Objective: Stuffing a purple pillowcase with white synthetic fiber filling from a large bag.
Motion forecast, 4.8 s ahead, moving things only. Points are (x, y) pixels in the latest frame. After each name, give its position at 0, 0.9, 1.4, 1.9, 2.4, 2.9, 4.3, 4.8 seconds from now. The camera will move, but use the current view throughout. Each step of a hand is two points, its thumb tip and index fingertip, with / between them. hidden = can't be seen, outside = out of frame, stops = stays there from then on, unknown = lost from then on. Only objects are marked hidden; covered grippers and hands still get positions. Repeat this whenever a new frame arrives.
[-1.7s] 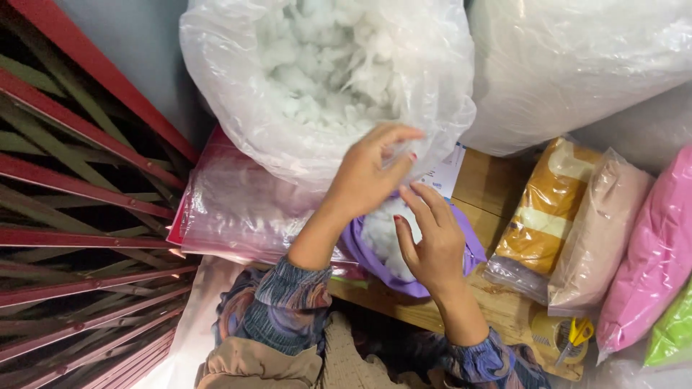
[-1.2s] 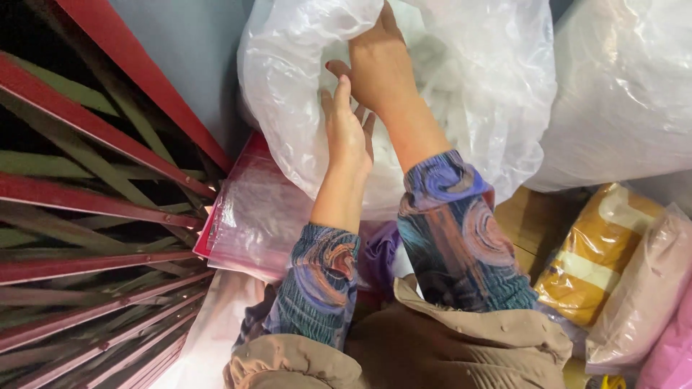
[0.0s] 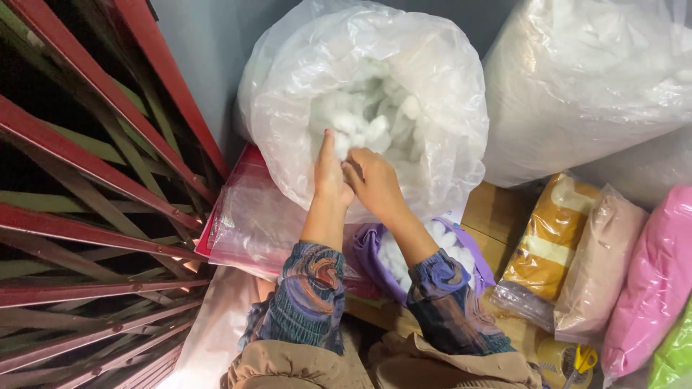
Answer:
clump of white fiber filling: (355, 135) (379, 159) (382, 151) (431, 180) (528, 258) (447, 265) (466, 273) (450, 259)
left hand: (329, 130)/(338, 137) (389, 158)/(393, 176) (366, 136)/(386, 131) (421, 204)/(416, 210) (450, 236)/(474, 216) (439, 236)/(450, 249) (463, 255)/(465, 251) (437, 252)/(444, 240)
right hand: (342, 165)/(347, 166) (386, 159)/(384, 150) (383, 161)/(387, 142) (422, 185)/(441, 153) (555, 245)/(515, 210) (457, 263)/(461, 258) (528, 259)/(521, 256) (461, 261)/(466, 250)

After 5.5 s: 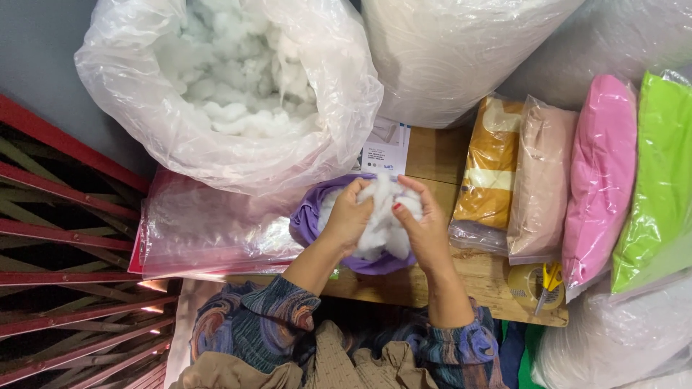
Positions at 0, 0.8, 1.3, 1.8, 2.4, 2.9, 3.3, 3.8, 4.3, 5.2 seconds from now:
clump of white fiber filling: (385, 211) (401, 198) (387, 200) (390, 191) (360, 199) (375, 202) (380, 202) (405, 204) (400, 207) (406, 192)
left hand: (379, 196)/(378, 191) (363, 175)/(365, 176) (386, 195)/(380, 186) (355, 167)/(359, 167) (349, 157)/(355, 168) (352, 163)/(353, 171) (381, 191)/(374, 179) (364, 173)/(368, 178) (386, 193)/(390, 196) (372, 195)/(380, 185)
right hand: (389, 206)/(398, 178) (451, 185)/(453, 185) (376, 209)/(388, 186) (442, 185)/(449, 182) (369, 218)/(377, 198) (419, 195)/(425, 188) (379, 208)/(383, 197) (453, 186)/(452, 184) (408, 198)/(417, 194) (445, 182)/(449, 177)

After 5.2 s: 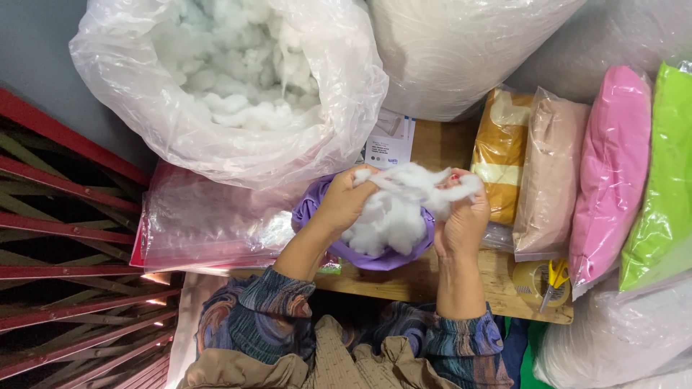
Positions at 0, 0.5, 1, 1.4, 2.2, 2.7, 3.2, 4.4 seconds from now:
clump of white fiber filling: (413, 186) (392, 184) (397, 195) (410, 186) (448, 183) (400, 201) (391, 202) (399, 213)
left hand: (377, 189)/(386, 178) (358, 180)/(361, 168) (366, 192)/(375, 175) (374, 195)/(379, 185) (372, 190)/(375, 176) (376, 200)/(385, 173) (383, 188)/(385, 171) (368, 223)/(375, 187)
right hand: (454, 175)/(458, 170) (418, 182)/(421, 172) (404, 201)/(406, 191) (421, 185)/(428, 182) (448, 187)/(455, 186) (407, 206)/(408, 197) (385, 215)/(391, 205) (400, 213)/(404, 205)

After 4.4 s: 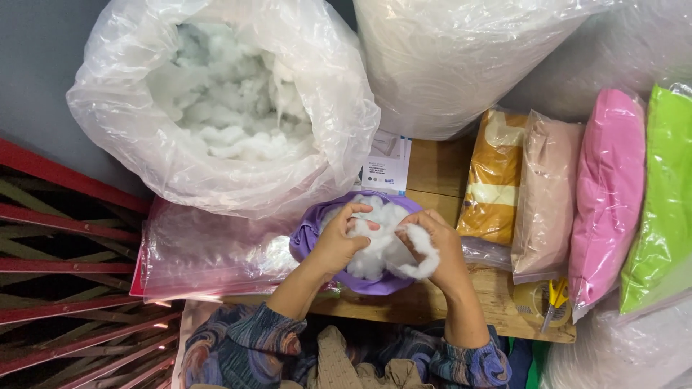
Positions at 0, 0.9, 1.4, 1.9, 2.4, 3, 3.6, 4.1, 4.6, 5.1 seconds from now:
clump of white fiber filling: (396, 236) (404, 234) (382, 237) (400, 229) (382, 243) (380, 239) (395, 237) (418, 226) (364, 237) (370, 234)
left hand: (364, 247)/(371, 210) (367, 234)/(367, 214) (369, 221)/(369, 216) (364, 217)/(361, 214) (376, 232)/(367, 219) (386, 243)/(364, 195) (368, 229)/(369, 226) (350, 218)/(352, 220) (351, 241)/(359, 212) (359, 252)/(362, 215)
right hand: (397, 236)/(400, 228) (414, 223)/(415, 212) (381, 239)/(385, 233) (420, 227)/(426, 222) (387, 243)/(383, 236) (379, 243)/(380, 239) (403, 241)/(405, 238) (440, 224)/(441, 225) (380, 246)/(368, 214) (381, 247)/(377, 216)

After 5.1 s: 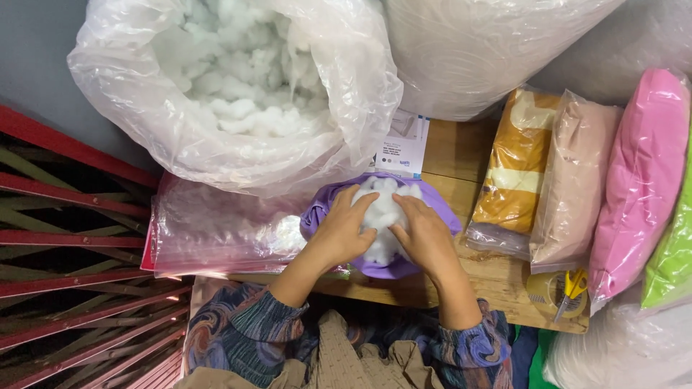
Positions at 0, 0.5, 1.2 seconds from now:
left hand: (371, 234)/(375, 196) (352, 214)/(363, 194) (361, 237)/(374, 220)
right hand: (394, 230)/(391, 198) (420, 232)/(418, 198) (399, 251)/(385, 236)

